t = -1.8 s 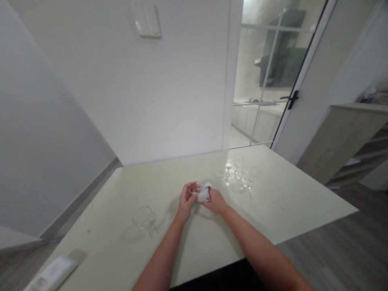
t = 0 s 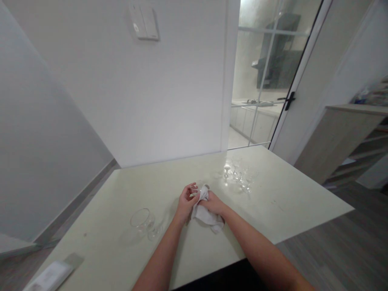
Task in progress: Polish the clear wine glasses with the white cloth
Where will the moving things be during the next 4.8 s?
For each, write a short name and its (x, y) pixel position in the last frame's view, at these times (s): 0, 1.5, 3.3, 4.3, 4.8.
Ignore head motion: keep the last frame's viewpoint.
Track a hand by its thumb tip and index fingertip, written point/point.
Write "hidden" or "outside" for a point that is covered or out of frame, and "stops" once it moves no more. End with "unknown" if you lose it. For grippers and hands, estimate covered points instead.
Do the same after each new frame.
white cloth: (206, 213) (206, 200) (195, 204) (195, 205) hidden
clear wine glass: (198, 193) (192, 192) (230, 177) (231, 180) (232, 181)
left hand: (200, 195)/(195, 185) (189, 189)/(185, 179) (235, 183)/(227, 173) unknown
right hand: (196, 203)/(192, 198) (204, 189)/(202, 188) (202, 182)/(201, 178) (205, 184)/(205, 180) unknown

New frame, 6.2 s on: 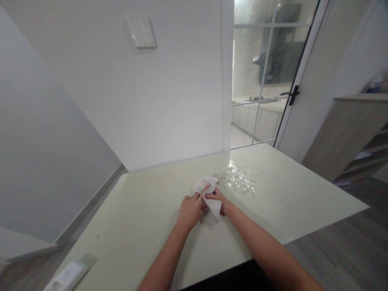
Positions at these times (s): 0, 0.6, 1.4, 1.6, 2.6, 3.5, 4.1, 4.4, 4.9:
white cloth: (210, 202) (211, 203) (208, 206) (205, 204) (210, 209) stops
clear wine glass: (204, 196) (202, 196) (196, 199) (196, 198) (201, 202) stops
left hand: (203, 206)/(208, 190) (189, 195)/(189, 200) (184, 191)/(190, 195) (189, 194)/(190, 193) (188, 192)/(191, 198) (188, 192)/(190, 199) (186, 190)/(190, 198) (187, 191)/(190, 198) (189, 192)/(190, 198)
right hand: (203, 196)/(204, 189) (207, 188)/(208, 186) (199, 201)/(201, 198) (201, 195)/(201, 192) (203, 206)/(203, 201) (201, 205)/(199, 200) (200, 202)/(198, 201) stops

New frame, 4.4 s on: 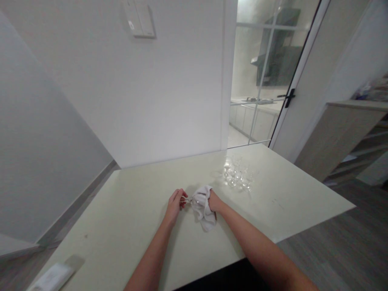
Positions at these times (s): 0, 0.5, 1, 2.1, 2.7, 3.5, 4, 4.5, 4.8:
right hand: (195, 202)/(193, 200) (196, 200)/(194, 199) (196, 201)/(195, 201) (199, 196)/(199, 193) (195, 205)/(195, 206) (199, 195)/(199, 199) (202, 200)/(198, 193) (199, 206)/(201, 205) (198, 207)/(194, 201)

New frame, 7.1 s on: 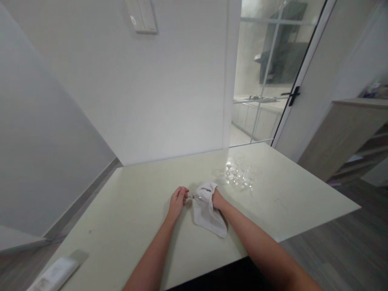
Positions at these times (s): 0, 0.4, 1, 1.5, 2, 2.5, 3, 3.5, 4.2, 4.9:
white cloth: (207, 211) (208, 199) (205, 199) (207, 204) (211, 189) (207, 193) (207, 195) (205, 197) (207, 202) (206, 208)
clear wine glass: (198, 196) (200, 191) (199, 191) (198, 192) (203, 187) (194, 193) (198, 193) (198, 199) (204, 194) (194, 198)
left hand: (185, 187)/(189, 192) (193, 191)/(189, 194) (190, 191)/(187, 196) (188, 191)/(187, 196) (199, 197)/(195, 195) (193, 196)/(195, 192) (196, 199)/(196, 195) (196, 199)/(196, 195) (202, 204)/(202, 196) (200, 204)/(192, 189)
right hand: (201, 198)/(201, 194) (213, 182)/(208, 186) (199, 201)/(200, 189) (201, 191)/(201, 189) (217, 178)/(212, 179) (210, 192)/(206, 190) (207, 194)/(204, 190) (204, 199)/(200, 193) (203, 190)/(203, 187) (197, 207)/(196, 205)

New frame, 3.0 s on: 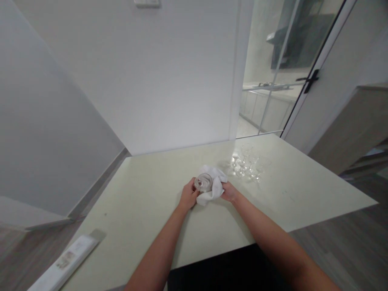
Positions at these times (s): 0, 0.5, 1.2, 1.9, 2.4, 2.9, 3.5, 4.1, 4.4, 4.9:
white cloth: (213, 185) (211, 187) (212, 192) (212, 198) (208, 196) (205, 204) (208, 200) stops
left hand: (202, 189)/(202, 185) (202, 189)/(202, 185) (208, 194)/(207, 186) (206, 194)/(198, 179) (190, 180)/(192, 173) (196, 181)/(194, 175) (193, 180)/(194, 175) (193, 180)/(194, 175) (194, 180)/(191, 173) (197, 181)/(195, 174)
right hand: (213, 184)/(210, 180) (210, 189)/(206, 183) (209, 180)/(209, 177) (203, 197)/(202, 195) (204, 187)/(204, 183) (200, 195)/(199, 190) (202, 192)/(202, 186) (200, 195)/(201, 189) (200, 196)/(200, 190) (201, 191)/(200, 183)

